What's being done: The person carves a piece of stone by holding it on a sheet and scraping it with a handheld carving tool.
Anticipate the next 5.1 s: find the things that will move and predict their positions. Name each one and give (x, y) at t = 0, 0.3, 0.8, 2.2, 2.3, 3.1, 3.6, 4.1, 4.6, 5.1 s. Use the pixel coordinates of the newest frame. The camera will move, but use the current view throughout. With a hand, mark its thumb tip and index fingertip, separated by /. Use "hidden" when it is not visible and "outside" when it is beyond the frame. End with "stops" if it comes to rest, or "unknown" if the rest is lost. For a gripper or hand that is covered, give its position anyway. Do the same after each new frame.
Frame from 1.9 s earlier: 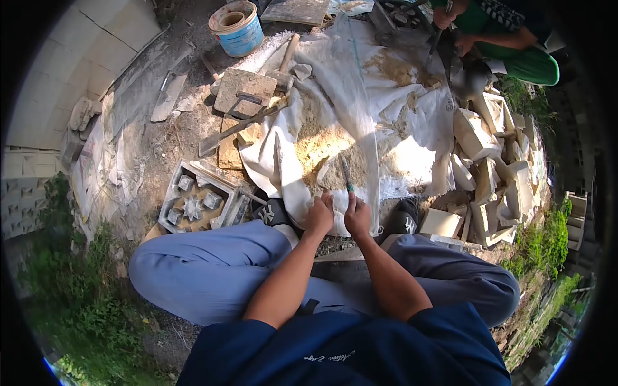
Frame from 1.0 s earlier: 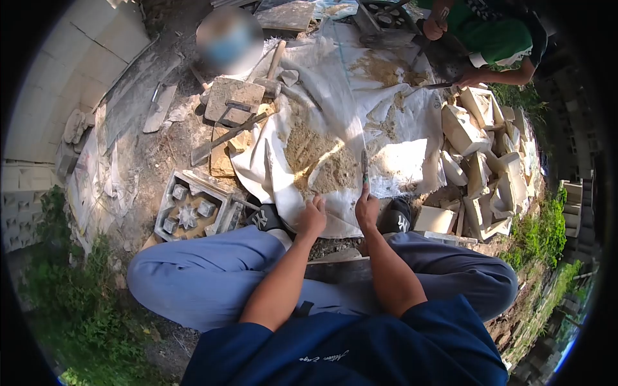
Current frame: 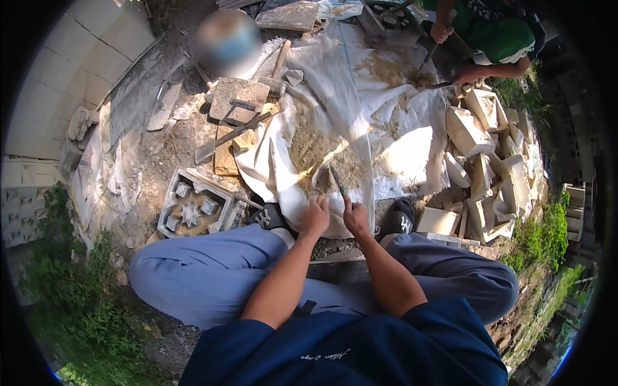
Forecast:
metal carving tool with green handle: (339, 182) (350, 186) (355, 178) (349, 164) (343, 169) (346, 169) (345, 164) (350, 139) (362, 146) (357, 137)
left hand: (326, 199)/(316, 204) (326, 199)/(317, 204) (326, 199)/(316, 204) (325, 196)/(315, 202) (327, 194)/(317, 200) (325, 193)/(316, 197) (325, 185)/(318, 190) stops
right hand: (346, 195)/(349, 212) (355, 199)/(355, 217) (358, 193)/(358, 206) (349, 183)/(347, 201) (348, 185)/(345, 200) (351, 183)/(351, 203) (349, 174)/(351, 195) (355, 155)/(354, 174) (364, 161)/(361, 180) (361, 155)/(358, 175)

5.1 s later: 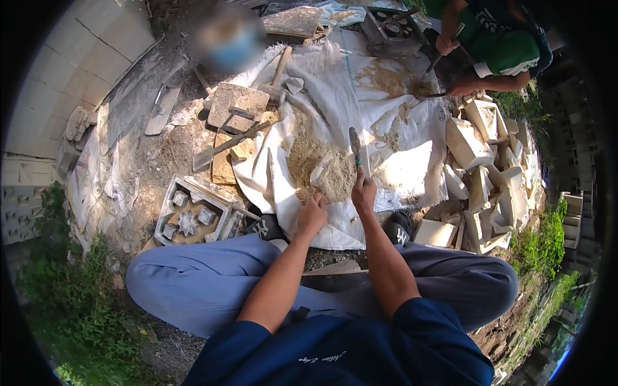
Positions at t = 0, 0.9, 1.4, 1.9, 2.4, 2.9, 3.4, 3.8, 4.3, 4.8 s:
metal carving tool with green handle: (356, 150) (346, 157) (345, 158) (351, 161) (351, 163) (349, 164) (347, 164) (349, 150) (361, 158) (366, 168)
right hand: (360, 168)/(357, 187) (352, 170)/(351, 189) (352, 171)/(353, 189) (357, 174)/(357, 192) (357, 177)/(358, 196) (354, 176)/(354, 193) (352, 174)/(354, 192) (353, 165)/(352, 184) (362, 175)/(360, 197) (365, 184)/(363, 204)

